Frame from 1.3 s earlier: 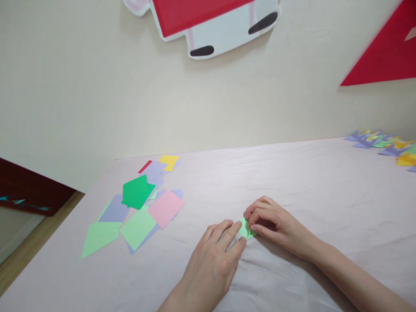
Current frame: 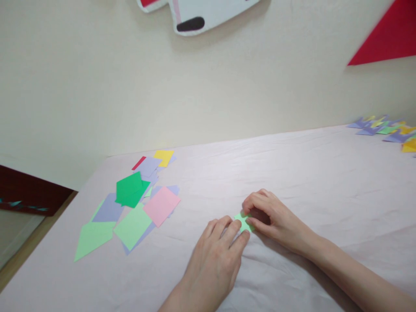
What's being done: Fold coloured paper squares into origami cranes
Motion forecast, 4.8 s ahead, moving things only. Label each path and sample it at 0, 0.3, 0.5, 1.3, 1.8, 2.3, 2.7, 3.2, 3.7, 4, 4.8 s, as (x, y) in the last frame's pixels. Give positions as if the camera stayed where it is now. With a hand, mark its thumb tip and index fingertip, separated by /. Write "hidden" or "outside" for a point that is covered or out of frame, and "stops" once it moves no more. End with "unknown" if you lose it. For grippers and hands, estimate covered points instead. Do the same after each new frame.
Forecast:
light green folded paper: (243, 223) (244, 222) (243, 221) (242, 220) (243, 221) (245, 221) (247, 224) (242, 232) stops
left hand: (237, 249)/(251, 237) (237, 248)/(251, 236) (237, 249)/(252, 237) (241, 250)/(250, 232) (239, 250)/(250, 233) (250, 257)/(251, 229) (244, 253)/(250, 231) (239, 246)/(241, 238) (234, 247)/(241, 240) (237, 248)/(243, 242) (236, 240)/(239, 248)
right hand: (250, 216)/(249, 219) (252, 221)/(245, 218) (251, 220)/(252, 223) (251, 216)/(250, 220) (257, 219)/(246, 213) (255, 214)/(249, 209) (259, 233)/(247, 215) (256, 227)/(248, 237) (255, 234)/(247, 239) (254, 234)/(246, 239) (251, 237)/(246, 239)

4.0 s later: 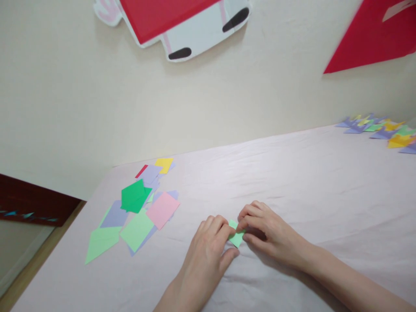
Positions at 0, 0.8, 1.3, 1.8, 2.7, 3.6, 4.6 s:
left hand: (232, 246)/(236, 240) (230, 239)/(233, 245) (235, 251)/(237, 247) (231, 238)/(234, 246) (227, 237)/(232, 240) (228, 238)/(232, 242) (227, 239)/(233, 232)
right hand: (247, 232)/(239, 237) (245, 235)/(239, 237) (247, 235)/(240, 236) (246, 238)/(240, 237) (240, 230)/(241, 237) stops

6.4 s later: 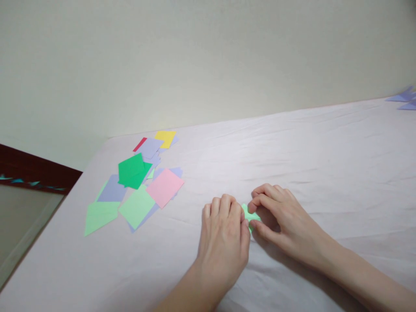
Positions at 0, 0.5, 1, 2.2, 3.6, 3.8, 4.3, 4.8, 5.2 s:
light green folded paper: (250, 217) (250, 218) (249, 221) (273, 212) (267, 216) (266, 214) stops
left hand: (241, 220)/(246, 221) (240, 220)/(245, 218) (239, 223)/(246, 220) (271, 198)/(274, 199) (251, 236)/(271, 228) (256, 237)/(269, 228) (258, 237)/(266, 229) (258, 238)/(271, 227) (258, 237)/(272, 227)
right hand: (256, 218)/(253, 216) (265, 215)/(252, 217) (260, 215)/(252, 216) (302, 205)/(289, 203) (278, 216)/(273, 220) (276, 217)/(277, 220) (268, 209)/(271, 215) stops

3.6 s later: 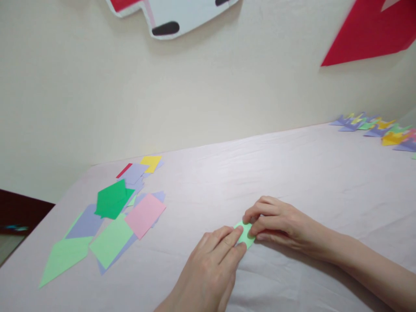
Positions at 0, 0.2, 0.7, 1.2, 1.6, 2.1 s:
left hand: (231, 260)/(249, 248) (236, 261)/(248, 249) (237, 260)/(247, 250) (238, 261)/(250, 247) (238, 260)/(251, 248) (243, 260)/(253, 249)
right hand: (255, 234)/(251, 239) (252, 236)/(254, 239) (246, 227)/(249, 234) stops

